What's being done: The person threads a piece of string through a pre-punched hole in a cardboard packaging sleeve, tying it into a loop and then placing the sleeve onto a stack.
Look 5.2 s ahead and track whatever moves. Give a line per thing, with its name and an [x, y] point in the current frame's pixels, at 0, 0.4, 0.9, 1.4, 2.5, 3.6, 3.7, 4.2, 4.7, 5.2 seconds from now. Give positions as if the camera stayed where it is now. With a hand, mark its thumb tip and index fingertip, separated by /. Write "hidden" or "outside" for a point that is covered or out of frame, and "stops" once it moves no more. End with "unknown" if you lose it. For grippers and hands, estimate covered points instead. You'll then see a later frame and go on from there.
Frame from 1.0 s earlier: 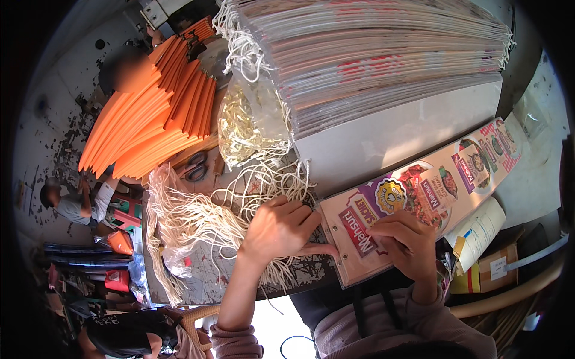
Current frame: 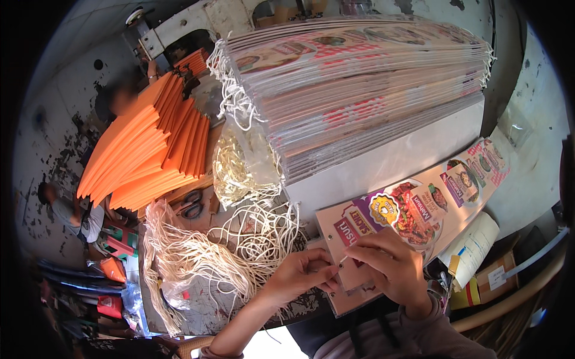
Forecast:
printed cardboard packaging sleeve: [419, 211] [408, 223] [409, 224] [409, 221] [404, 216] [406, 223] stops
piece of white string: [344, 259] [328, 281] [322, 284] [326, 279] [295, 263] [328, 287] stops
left hand: [333, 266]/[338, 267] [317, 286]/[323, 282] [319, 283]/[331, 273] [309, 271]/[327, 268] [237, 229]/[242, 236] [296, 252]/[302, 253] [293, 252]/[300, 253] [299, 257]/[308, 249] [299, 258]/[309, 251] [298, 259]/[305, 258]
right hand: [363, 265]/[353, 246] [347, 289]/[338, 269] [339, 294]/[334, 275] [338, 292]/[335, 277] [358, 289]/[355, 272] [395, 261]/[389, 256] [337, 275]/[316, 265] [322, 254]/[313, 247] [324, 255]/[316, 251] [324, 260]/[318, 252]

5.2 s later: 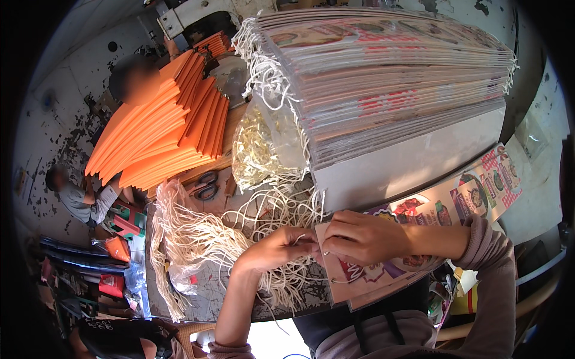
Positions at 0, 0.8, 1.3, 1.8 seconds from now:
right hand: [341, 253]/[335, 245] [335, 261]/[328, 252] [342, 259]/[331, 253] [345, 272]/[340, 255]

